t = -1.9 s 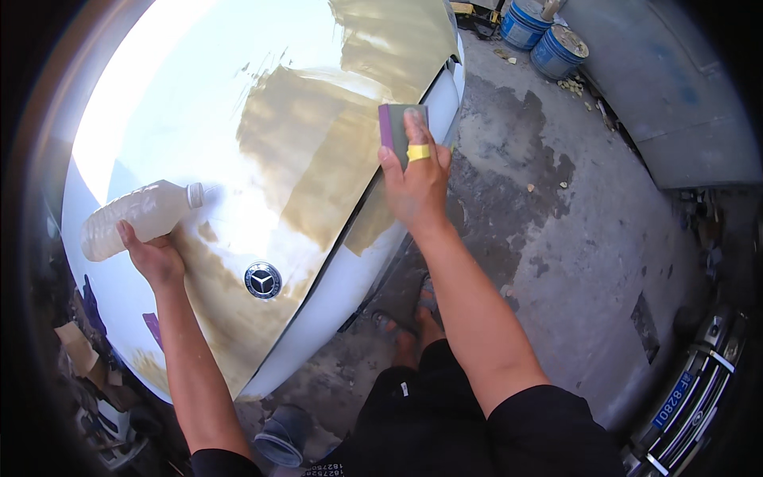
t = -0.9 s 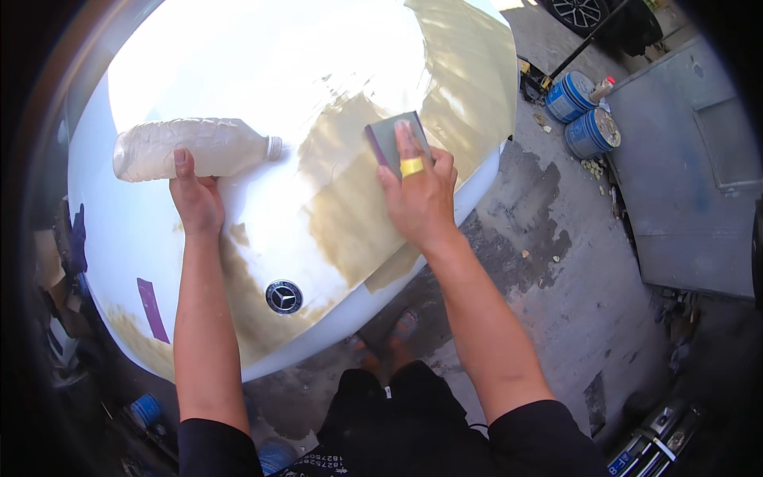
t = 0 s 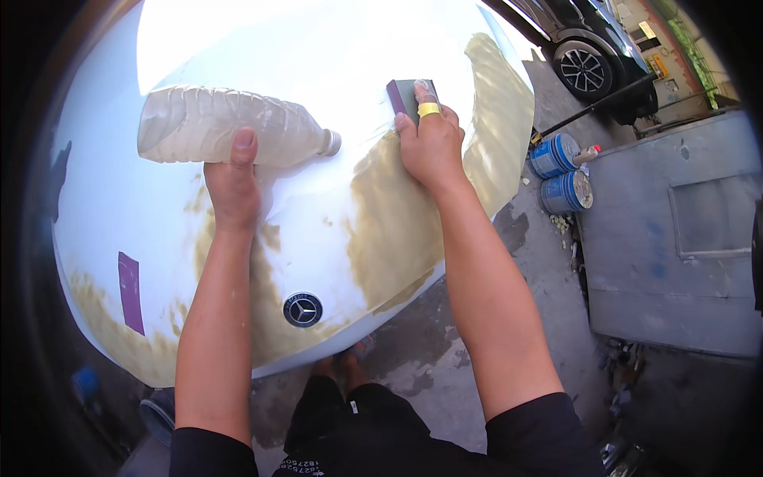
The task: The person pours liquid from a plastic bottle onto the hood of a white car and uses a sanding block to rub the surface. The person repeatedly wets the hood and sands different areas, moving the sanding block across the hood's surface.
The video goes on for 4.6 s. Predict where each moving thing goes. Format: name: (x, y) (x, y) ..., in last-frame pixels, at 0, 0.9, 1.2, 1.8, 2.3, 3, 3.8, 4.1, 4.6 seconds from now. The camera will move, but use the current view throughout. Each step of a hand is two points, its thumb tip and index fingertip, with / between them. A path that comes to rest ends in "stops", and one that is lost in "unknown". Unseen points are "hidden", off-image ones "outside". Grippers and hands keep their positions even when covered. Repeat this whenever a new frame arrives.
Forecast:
clear plastic water bottle: (232, 128) (223, 143) (228, 142) (224, 143) (220, 145) (226, 139) (221, 139) (220, 143) (232, 137)
grey sanding block with purple sandpaper: (414, 105) (372, 163) (377, 161) (361, 191) (349, 191) (393, 113) (383, 146) (334, 264) (362, 252)
left hand: (240, 131)/(235, 109) (259, 138)/(251, 120) (263, 142)/(253, 123) (253, 144)/(243, 122) (247, 141)/(237, 119) (246, 135)/(238, 115) (238, 134)/(233, 112) (231, 138)/(228, 115) (240, 139)/(235, 114)
right hand: (397, 130)/(417, 97) (360, 182)/(394, 137) (358, 185)/(384, 142) (351, 212)/(361, 166) (341, 211)/(356, 162) (370, 150)/(391, 110) (359, 206)/(376, 161) (329, 283)/(326, 243) (350, 268)/(359, 228)

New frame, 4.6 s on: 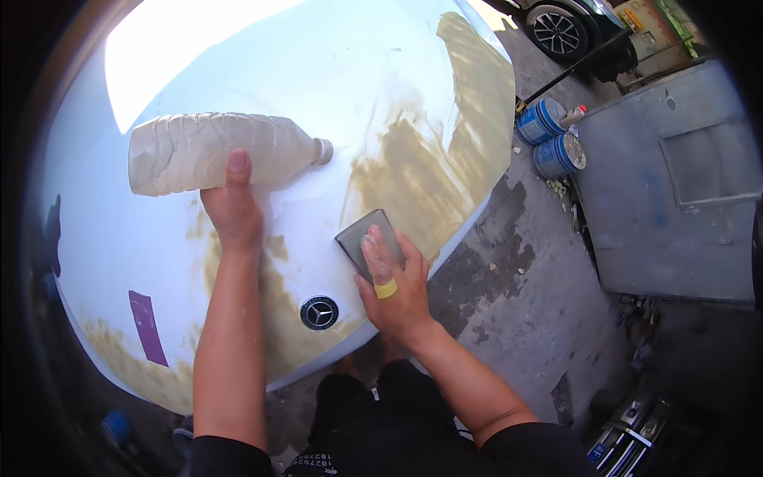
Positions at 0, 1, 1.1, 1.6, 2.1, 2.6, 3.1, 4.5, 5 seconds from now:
clear plastic water bottle: (224, 153) (225, 156) (223, 156) (220, 159) (216, 157) (210, 166) (216, 162) (212, 163) (209, 160)
grey sanding block with purple sandpaper: (372, 246) (391, 204) (390, 182) (386, 189) (381, 184) (358, 174) (390, 190) (430, 168) (445, 171)
left hand: (233, 153)/(223, 129) (223, 161)/(216, 134) (223, 160)/(218, 133) (219, 164)/(216, 138) (213, 163)/(210, 138) (192, 176)/(200, 146) (198, 168)/(200, 143) (193, 161)/(196, 142) (192, 154)/(196, 138)
right hand: (362, 262)/(366, 222) (384, 227)/(382, 186) (382, 201)/(382, 160) (384, 214)/(376, 174) (379, 206)/(369, 169) (355, 194)/(348, 155) (387, 212)/(378, 172) (424, 200)/(431, 164) (432, 197)/(442, 164)

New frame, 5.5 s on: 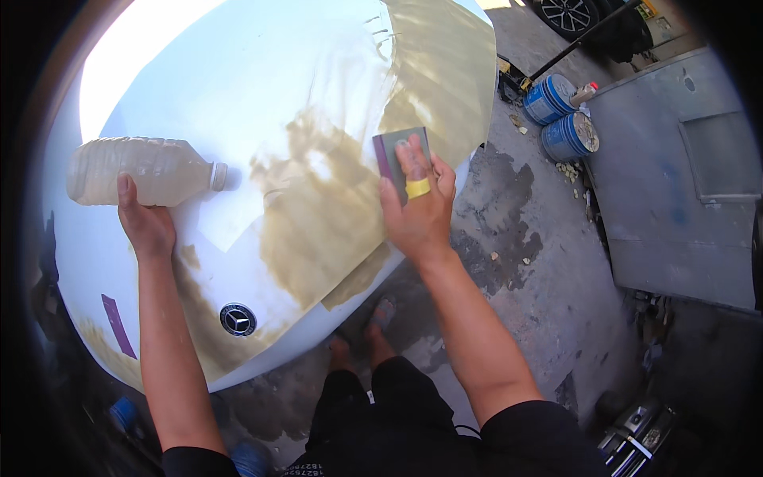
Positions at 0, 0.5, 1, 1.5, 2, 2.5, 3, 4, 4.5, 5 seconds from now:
grey sanding block with purple sandpaper: (404, 162) (426, 169) (433, 177) (402, 144) (353, 174) (334, 194) (334, 204) (312, 187) (304, 158) (271, 167)
right hand: (385, 193)/(399, 155) (407, 189)/(431, 156) (412, 198)/(433, 168) (380, 177)/(393, 140) (345, 205)/(348, 164) (330, 221)/(324, 183) (335, 226)/(323, 187) (312, 214)/(299, 171) (299, 184)/(292, 138) (275, 196)/(263, 149)

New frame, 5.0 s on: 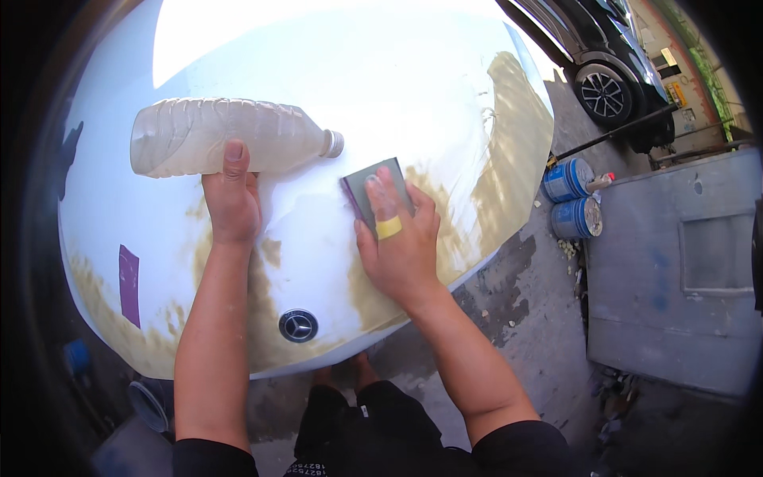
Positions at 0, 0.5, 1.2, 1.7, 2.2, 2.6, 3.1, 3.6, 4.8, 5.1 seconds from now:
clear plastic water bottle: (231, 137) (223, 138) (227, 135) (246, 128) (261, 125) (265, 122) (266, 127) (270, 126) (249, 132) (250, 126)
grey sanding block with purple sandpaper: (378, 196) (346, 224) (371, 235) (376, 295) (363, 327) (358, 334) (356, 307) (380, 241) (407, 294) (508, 235)
left hand: (228, 141)/(235, 113) (229, 135)/(234, 108) (233, 127)/(246, 99) (246, 121)/(257, 95) (255, 120)/(268, 95) (258, 118)/(270, 92) (261, 120)/(275, 94) (266, 121)/(274, 94) (239, 119)/(257, 98) (233, 115)/(250, 96)
right hand: (370, 221)/(378, 177) (339, 251)/(339, 208) (360, 260)/(369, 222) (367, 308)/(379, 280) (351, 338)/(365, 315) (344, 341)/(357, 317) (341, 328)/(343, 304) (357, 274)/(367, 240) (385, 308)/(413, 284) (480, 243)/(507, 229)

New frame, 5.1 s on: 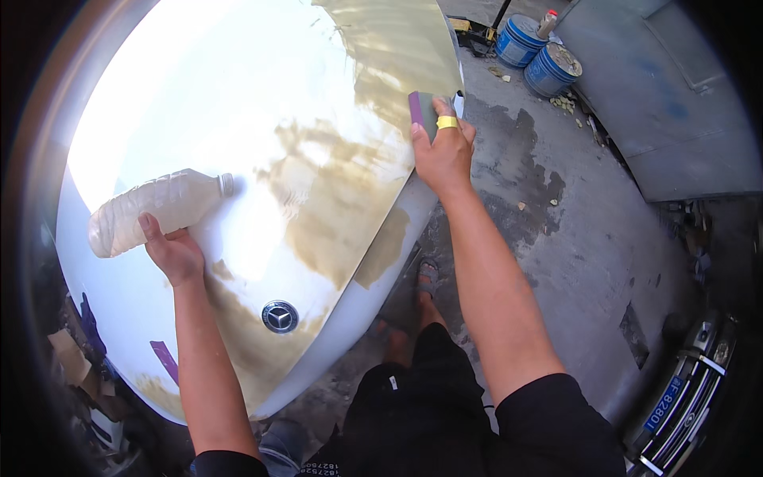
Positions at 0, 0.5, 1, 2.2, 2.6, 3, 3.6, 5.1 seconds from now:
clear plastic water bottle: (159, 211) (173, 165) (200, 108) (201, 102) (197, 110) (197, 109) (205, 102) (213, 108)
grey sanding block with purple sandpaper: (429, 117) (397, 93) (351, 78) (329, 18) (333, 85) (352, 110) (377, 146) (401, 112)
left hand: (138, 217)/(149, 193) (154, 166)/(169, 148) (184, 98)/(193, 96) (202, 97)/(200, 92) (197, 105)/(197, 98) (201, 101)/(199, 95) (201, 98)/(203, 90) (193, 95)/(203, 91)
right hand: (406, 144)/(424, 113) (385, 118)/(393, 80) (349, 102)/(346, 64) (324, 42)/(325, 17) (334, 104)/(323, 66) (353, 134)/(342, 87) (376, 164)/(366, 121) (401, 118)/(407, 83)

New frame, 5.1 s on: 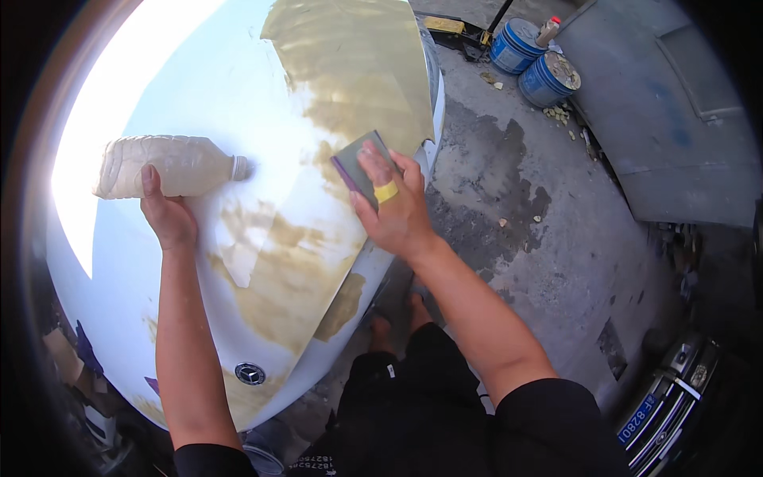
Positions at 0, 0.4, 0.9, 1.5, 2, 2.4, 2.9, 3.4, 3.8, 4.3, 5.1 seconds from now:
clear plastic water bottle: (169, 167) (173, 161) (173, 161) (169, 167) (169, 169) (166, 169) (167, 172) (171, 170) (164, 170) (158, 165) (156, 178)
grey sanding block with purple sandpaper: (366, 167) (411, 118) (404, 133) (357, 215) (363, 223) (387, 204) (364, 220) (351, 218) (324, 125) (300, 84) (319, 139)
left hand: (144, 163)/(159, 144) (145, 160)/(163, 142) (150, 158)/(164, 143) (157, 160)/(165, 149) (152, 162)/(162, 153) (149, 163)/(160, 153) (148, 166)/(159, 155) (156, 165)/(161, 157) (154, 163)/(157, 157) (155, 158)/(156, 153) (166, 162)/(155, 157)
right hand: (366, 172)/(374, 133) (392, 147)/(403, 114) (384, 171)/(395, 134) (354, 239)/(354, 206) (360, 245)/(365, 209) (372, 228)/(388, 191) (359, 244)/(361, 208) (350, 243)/(340, 210) (327, 162)/(316, 124) (300, 122)/(292, 84) (325, 161)/(304, 123)

